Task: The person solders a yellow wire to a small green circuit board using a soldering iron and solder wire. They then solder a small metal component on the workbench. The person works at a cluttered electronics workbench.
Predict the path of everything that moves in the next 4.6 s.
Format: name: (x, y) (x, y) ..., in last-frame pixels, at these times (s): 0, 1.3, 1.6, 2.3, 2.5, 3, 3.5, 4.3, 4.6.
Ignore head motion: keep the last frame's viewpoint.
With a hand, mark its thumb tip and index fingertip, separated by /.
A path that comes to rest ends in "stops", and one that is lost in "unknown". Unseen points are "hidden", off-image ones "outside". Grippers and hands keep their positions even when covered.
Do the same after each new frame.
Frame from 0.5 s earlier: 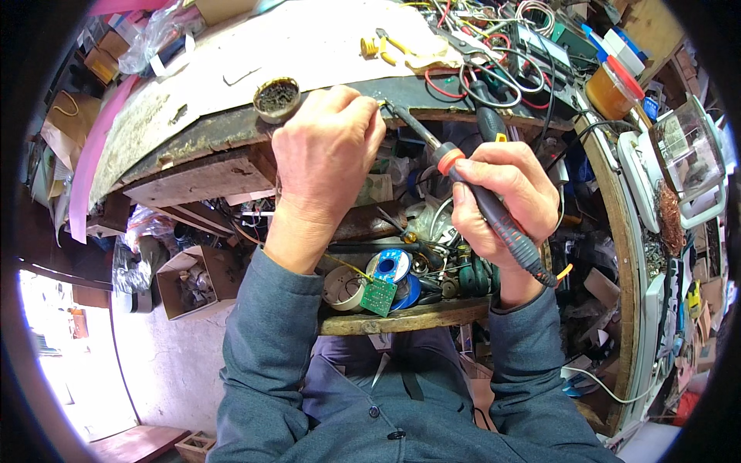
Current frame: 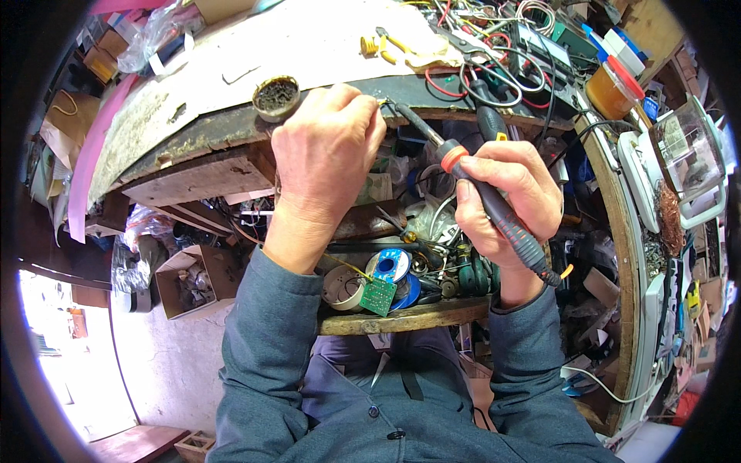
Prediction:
soldering iron with black and red handle: (472, 179) (475, 178) (476, 177) (481, 173) (482, 173) (482, 184) (488, 183) (673, 35) (642, 4)
right hand: (469, 178)/(471, 160) (470, 175)/(474, 157) (471, 175)/(474, 155) (473, 172)/(482, 152) (476, 169)/(484, 151) (482, 187)/(485, 166) (486, 180)/(495, 166) (650, 13)/(654, 24) outside

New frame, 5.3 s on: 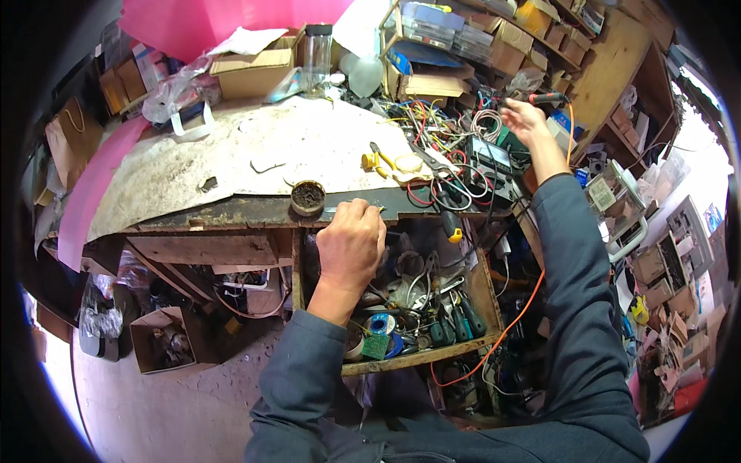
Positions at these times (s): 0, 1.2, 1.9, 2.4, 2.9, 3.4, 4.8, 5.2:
small round flux tin: (307, 198) (307, 198) (307, 198) (300, 205) (296, 207) (304, 205) (335, 158) (335, 158)
blue and white tin lid: hidden (315, 159) (305, 190) (306, 192) (300, 198) (305, 198) (335, 151) (335, 151)
yellow wire with small metal component: (381, 210) hidden hidden hidden hidden hidden (372, 206) (365, 193)
left hand: (373, 219)/(369, 219) (377, 218)/(373, 221) (376, 223)/(373, 218) (374, 227)/(372, 225) (373, 229)/(371, 232) (375, 225)/(374, 224) (369, 215)/(365, 206) (358, 202)/(357, 189)
right hand: (498, 97)/(498, 98) (324, 174)/(321, 152) (319, 203)/(290, 185) (317, 205)/(292, 192) (312, 206)/(291, 191) (319, 205)/(300, 192) (401, 210)/(402, 199) (379, 218)/(381, 218)

